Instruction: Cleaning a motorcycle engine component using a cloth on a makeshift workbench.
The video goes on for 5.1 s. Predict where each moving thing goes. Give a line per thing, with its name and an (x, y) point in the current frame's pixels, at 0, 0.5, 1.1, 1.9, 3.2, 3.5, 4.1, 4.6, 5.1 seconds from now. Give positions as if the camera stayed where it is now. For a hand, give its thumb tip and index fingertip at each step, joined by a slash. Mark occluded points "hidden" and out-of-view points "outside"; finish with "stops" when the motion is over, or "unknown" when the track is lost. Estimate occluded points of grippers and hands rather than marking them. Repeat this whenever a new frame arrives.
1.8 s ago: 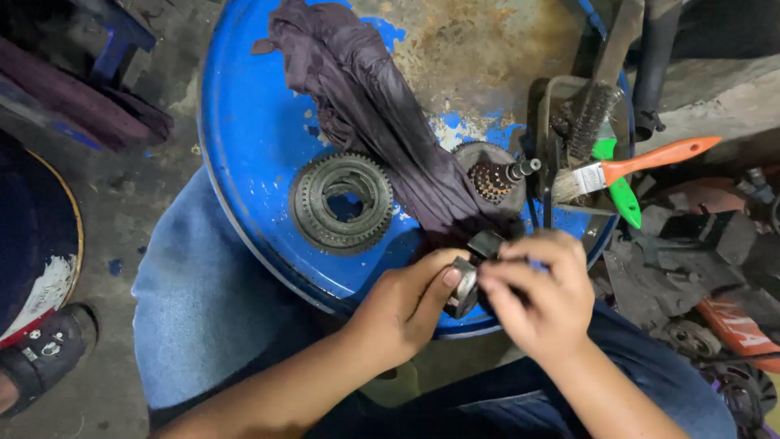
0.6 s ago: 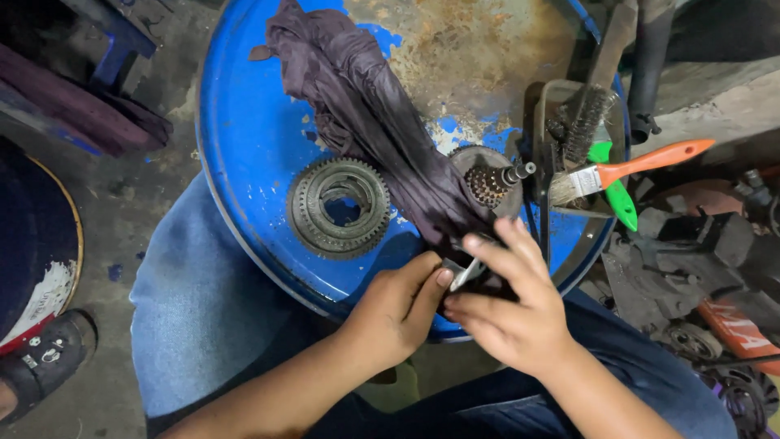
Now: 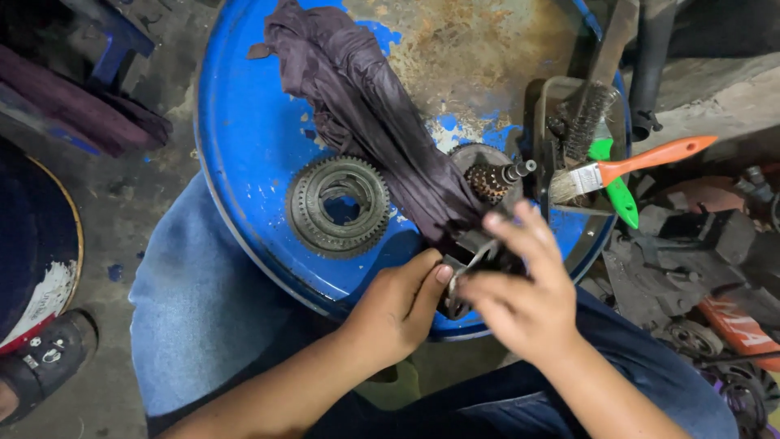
small dark piece of sandpaper: hidden (476, 274) (494, 246) hidden (486, 259) (482, 266) (473, 279) hidden hidden
right hand: (467, 286)/(464, 286) (475, 274)/(473, 272) (500, 249)/(496, 245) (457, 300)/(451, 294) (489, 259)/(486, 254) (468, 291)/(461, 289) (476, 282)/(471, 276) (472, 284)/(466, 280) (466, 296)/(457, 295)

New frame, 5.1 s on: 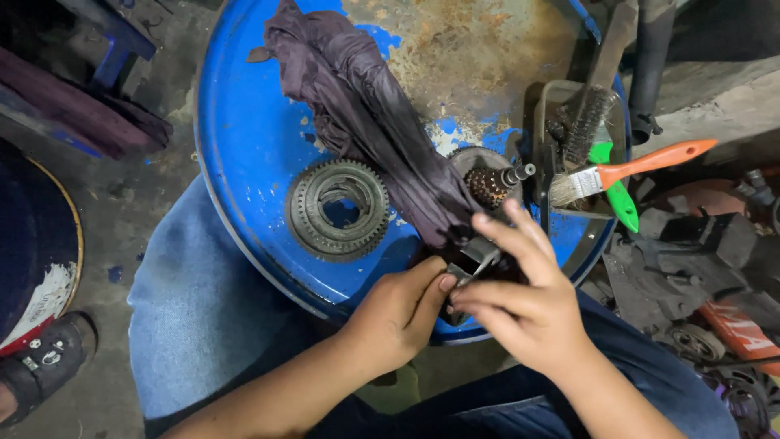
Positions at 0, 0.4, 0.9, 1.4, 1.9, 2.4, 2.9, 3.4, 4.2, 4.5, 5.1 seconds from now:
round metal clutch hub with holes: (468, 268) (465, 276) (465, 277) (468, 269) (465, 278) stops
small dark piece of sandpaper: hidden hidden hidden hidden (476, 282) (487, 262) (479, 268) (476, 279) stops
right hand: (465, 300)/(456, 299) (451, 312)/(444, 311) (450, 315)/(442, 311) (466, 296)/(458, 294) (480, 282)/(473, 279) (493, 262)/(488, 258) (484, 267)/(475, 263) (481, 277)/(474, 274) (458, 311)/(449, 307) (483, 286)/(477, 281) (483, 281)/(477, 276)

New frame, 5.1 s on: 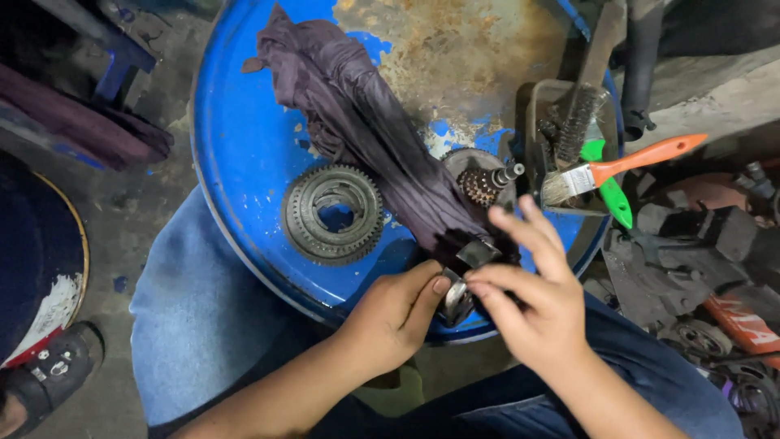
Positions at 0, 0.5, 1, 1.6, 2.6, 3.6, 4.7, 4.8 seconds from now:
left hand: (445, 282)/(427, 306) (444, 281)/(431, 306) (441, 277)/(431, 300) (445, 279)/(430, 306) (442, 276)/(435, 299) (445, 276)/(430, 302) (441, 276)/(452, 285) (442, 277)/(434, 300)
right hand: (476, 281)/(470, 277) (465, 290)/(459, 293) (443, 308)/(434, 309) (463, 286)/(455, 287) (449, 297)/(441, 298) (461, 283)/(457, 284) (441, 311)/(433, 310) (444, 307)/(442, 303)

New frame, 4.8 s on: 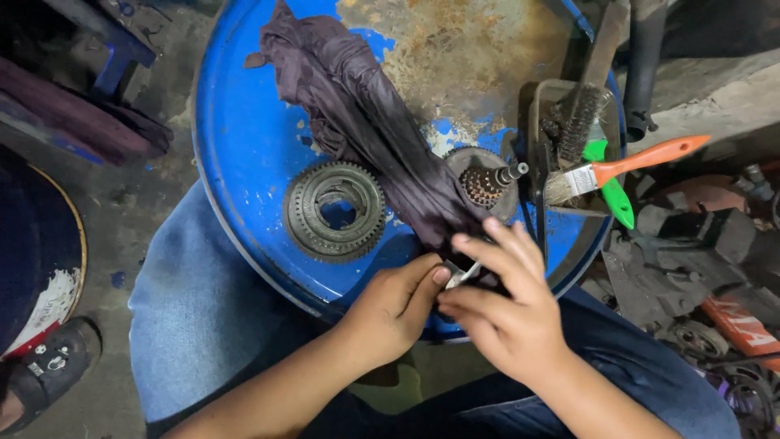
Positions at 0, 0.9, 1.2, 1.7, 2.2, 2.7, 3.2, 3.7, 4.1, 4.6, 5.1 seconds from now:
left hand: (445, 274)/(436, 297) (447, 274)/(435, 298) (446, 274)/(447, 292) (447, 274)/(440, 298) (447, 275)/(430, 302) (446, 275)/(428, 301) (446, 275)/(436, 300) (445, 276)/(455, 289) (444, 275)/(452, 292) (446, 275)/(434, 299) (446, 274)/(430, 301)
right hand: (446, 304)/(444, 301) (458, 292)/(449, 291) (443, 313)/(440, 305) (457, 300)/(448, 300) (472, 286)/(458, 268) (472, 286)/(467, 279) (465, 296)/(455, 296) (449, 323)/(440, 317) (449, 321)/(441, 315) (454, 312)/(443, 308) (468, 290)/(460, 287)

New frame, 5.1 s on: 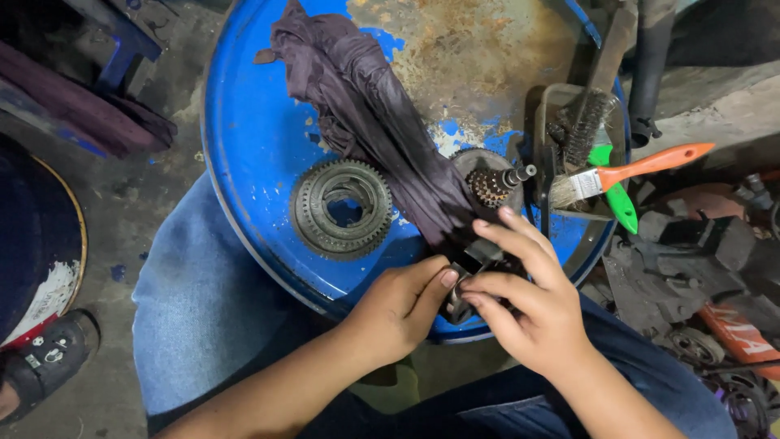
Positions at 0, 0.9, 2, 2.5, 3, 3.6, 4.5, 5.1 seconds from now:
round metal clutch hub with holes: (468, 271) (467, 269) (467, 270) (465, 269) (466, 272) (467, 271) (456, 262) (454, 253)
small dark piece of sandpaper: hidden hidden hidden hidden hidden hidden (530, 269) (494, 285)
left hand: (451, 275)/(434, 301) (452, 275)/(437, 300) (452, 275)/(433, 302) (450, 273)/(434, 299) (451, 275)/(434, 301) (449, 272)/(435, 298) (438, 254)/(435, 268) (428, 250)/(433, 260)
right hand: (473, 291)/(466, 288) (464, 301)/(457, 300) (474, 295)/(466, 287) (471, 289)/(461, 286) (474, 288)/(467, 285) (473, 304)/(463, 295) (519, 266)/(526, 259) (483, 283)/(483, 282)

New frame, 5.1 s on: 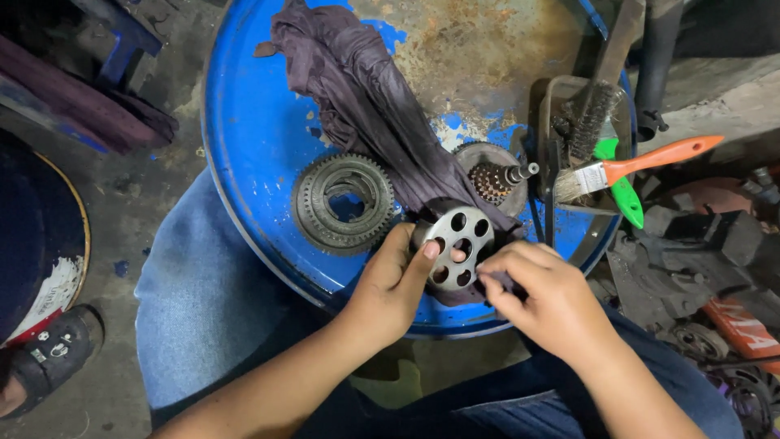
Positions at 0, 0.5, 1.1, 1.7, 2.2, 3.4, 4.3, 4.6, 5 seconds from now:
small dark piece of sandpaper: (497, 282) (490, 289) (480, 290) (503, 272) (493, 275) (465, 259) (491, 250) (482, 252) (481, 253)
left hand: (431, 246)/(436, 256) (431, 244)/(437, 253) (430, 242)/(431, 255) (429, 242)/(436, 249) (431, 243)/(437, 250) (438, 249)/(436, 262) (462, 262)/(426, 260) (441, 250)/(423, 221) (457, 231)/(416, 255)
right hand: (486, 280)/(486, 278) (478, 287)/(481, 285) (472, 291)/(477, 291) (488, 273)/(493, 277) (480, 278)/(482, 275) (458, 260)/(456, 255) (483, 247)/(482, 241) (473, 250)/(471, 240) (474, 255)/(472, 246)

